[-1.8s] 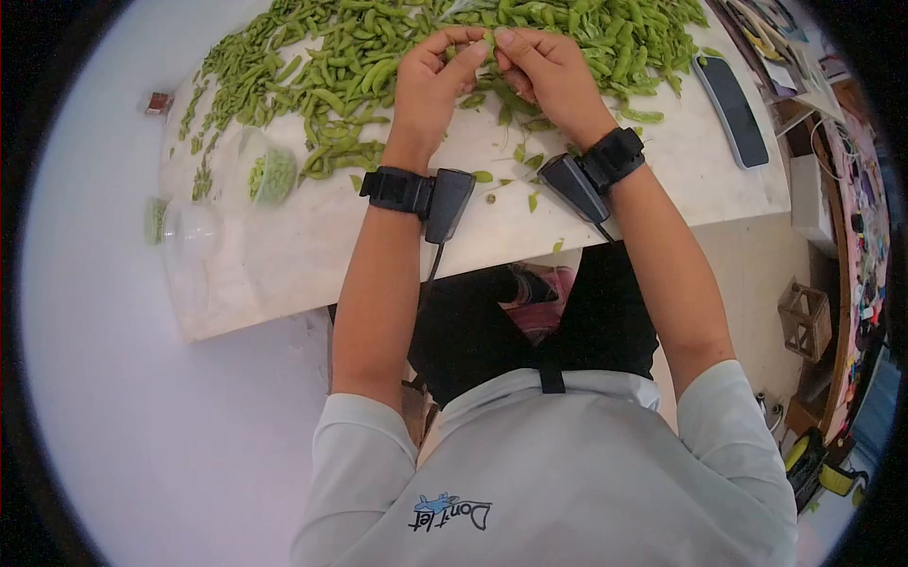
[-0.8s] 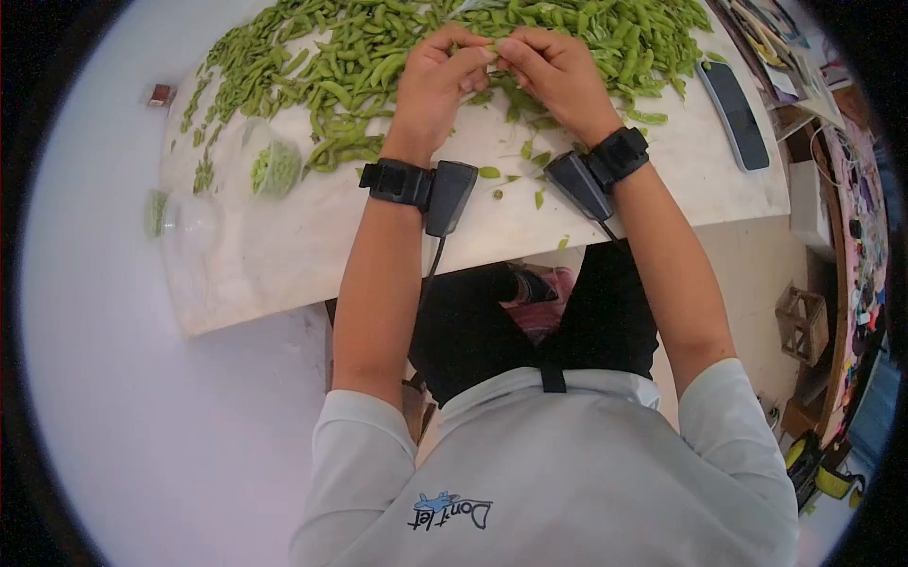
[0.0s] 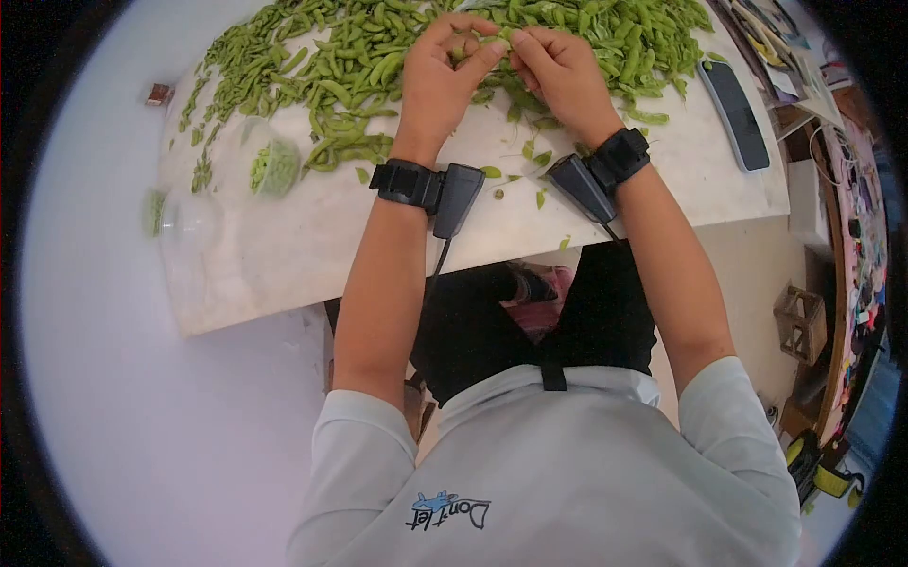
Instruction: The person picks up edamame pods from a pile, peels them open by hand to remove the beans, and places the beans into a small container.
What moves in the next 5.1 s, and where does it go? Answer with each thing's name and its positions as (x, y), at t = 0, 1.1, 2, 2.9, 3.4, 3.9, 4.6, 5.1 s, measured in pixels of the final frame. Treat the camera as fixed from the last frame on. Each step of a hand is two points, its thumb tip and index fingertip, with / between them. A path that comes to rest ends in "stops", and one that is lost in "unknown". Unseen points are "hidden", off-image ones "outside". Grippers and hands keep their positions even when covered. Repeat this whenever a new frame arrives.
green edamame pod: hidden hidden hidden hidden hidden (425, 34) (477, 37) (482, 40)
left hand: (501, 50)/(494, 35) (487, 34)/(496, 39) (378, 65)/(369, 46) (487, 30)/(488, 25) (429, 19)/(442, 36) (414, 22)/(443, 13) (483, 35)/(484, 0) (487, 49)/(481, 32)
right hand: (513, 39)/(514, 69) (513, 41)/(518, 66) (516, 62)/(477, 30) (504, 72)/(473, 37) (497, 90)/(454, 46) (493, 65)/(475, 61) (486, 66)/(482, 65) (492, 59)/(491, 57)

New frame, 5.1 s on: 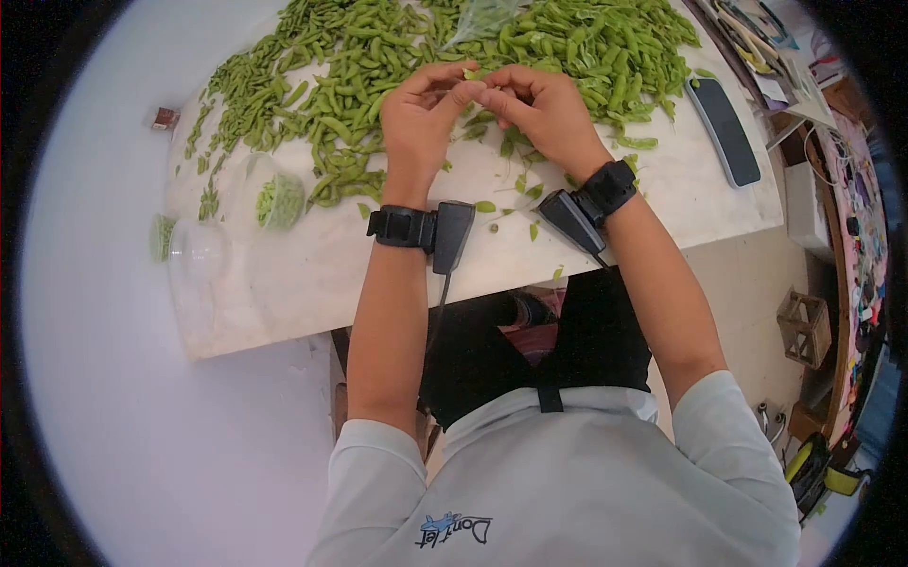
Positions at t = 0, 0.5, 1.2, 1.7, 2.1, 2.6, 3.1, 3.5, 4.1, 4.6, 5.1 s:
left hand: (478, 87)/(471, 70) (469, 87)/(464, 78) (468, 85)/(466, 79) (470, 83)/(471, 78) (460, 79)/(463, 67) (462, 78)/(459, 73) (467, 82)/(468, 76) (459, 71)/(461, 68) (465, 78)/(467, 59) (479, 86)/(477, 69) (438, 65)/(445, 68)
right hand: (482, 98)/(482, 94) (482, 97)/(480, 86) (489, 90)/(485, 101) (476, 105)/(478, 112) (483, 90)/(482, 100) (475, 108)/(482, 93) (483, 99)/(483, 105) (488, 88)/(482, 102) (494, 82)/(488, 98) (498, 82)/(496, 100) (484, 93)/(483, 101)

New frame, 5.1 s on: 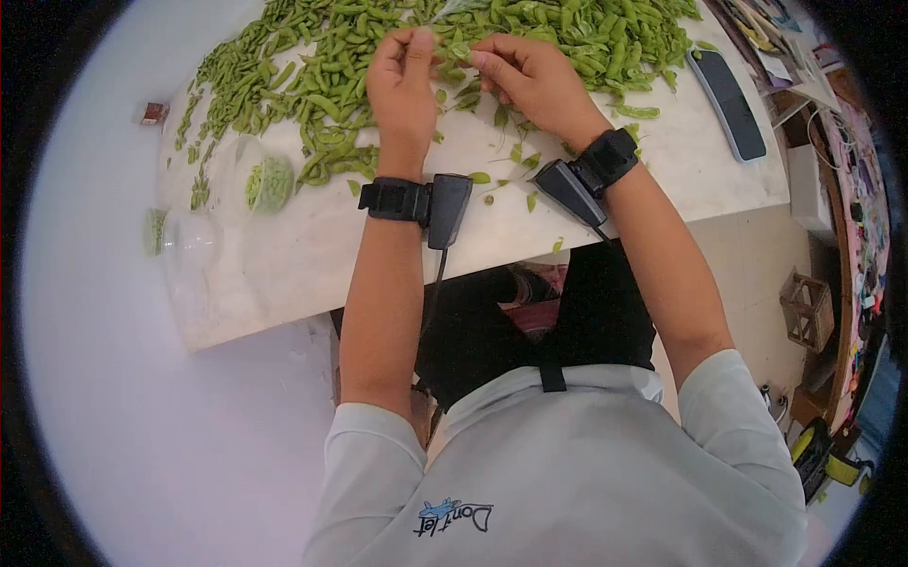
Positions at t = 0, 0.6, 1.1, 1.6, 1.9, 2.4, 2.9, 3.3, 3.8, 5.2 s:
green edamame pod: (458, 52) (467, 49) (467, 35) (468, 53) (466, 60) (469, 54) (472, 52) hidden hidden (481, 50)
left hand: (424, 33)/(433, 37) (244, 114)/(230, 110) (447, 41)/(444, 33) (456, 45)/(469, 51) (449, 45)/(474, 55) (451, 41)/(466, 50) (457, 49)/(467, 50) (454, 37)/(470, 64) (452, 38)/(460, 58) (467, 49)/(465, 40)
right hand: (474, 60)/(474, 69) (484, 52)/(482, 53) (489, 43)/(480, 56) (479, 58)/(484, 66) (471, 66)/(480, 72) (476, 56)/(481, 61) (486, 51)/(506, 66) (478, 57)/(501, 67) (484, 42)/(500, 61) (489, 52)/(493, 70)

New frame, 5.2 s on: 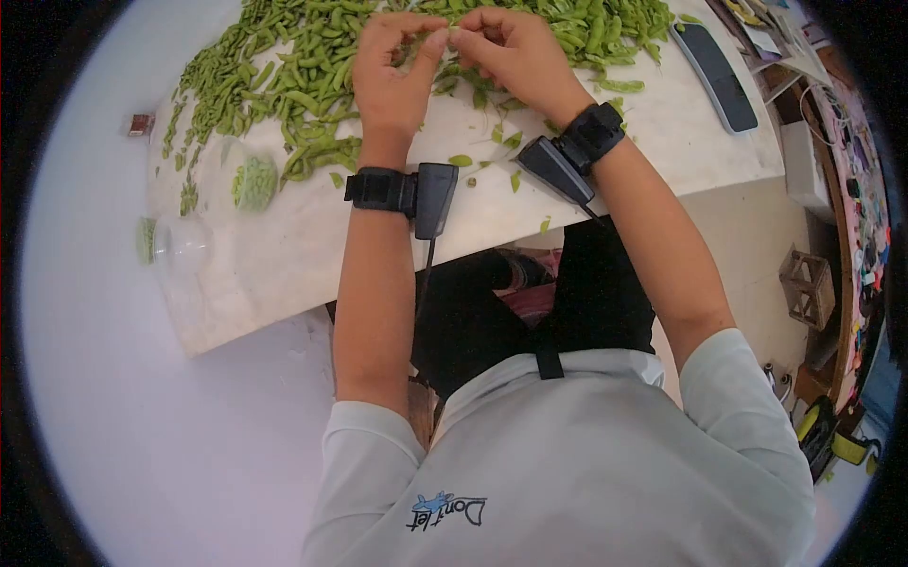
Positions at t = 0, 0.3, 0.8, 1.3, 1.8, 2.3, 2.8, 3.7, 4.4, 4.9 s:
green edamame pod: (453, 33) (452, 33) (452, 36) (460, 37) (456, 40) (459, 47) (462, 49) (457, 33) outside hidden
left hand: (439, 32)/(436, 24) (439, 38)/(439, 26) (445, 44)/(438, 27) (448, 51)/(447, 35) (445, 50)/(443, 36) (450, 57)/(445, 43) (452, 56)/(451, 44) (447, 50)/(438, 33) (215, 125)/(208, 122) (326, 63)/(319, 52)
right hand: (461, 34)/(467, 51) (459, 35)/(454, 42) (464, 36)/(454, 42) (461, 43)/(461, 54) (463, 40)/(463, 51) (461, 48)/(462, 57) (465, 48)/(477, 64) (472, 24)/(475, 44) outside/(485, 6) outside/(488, 3)

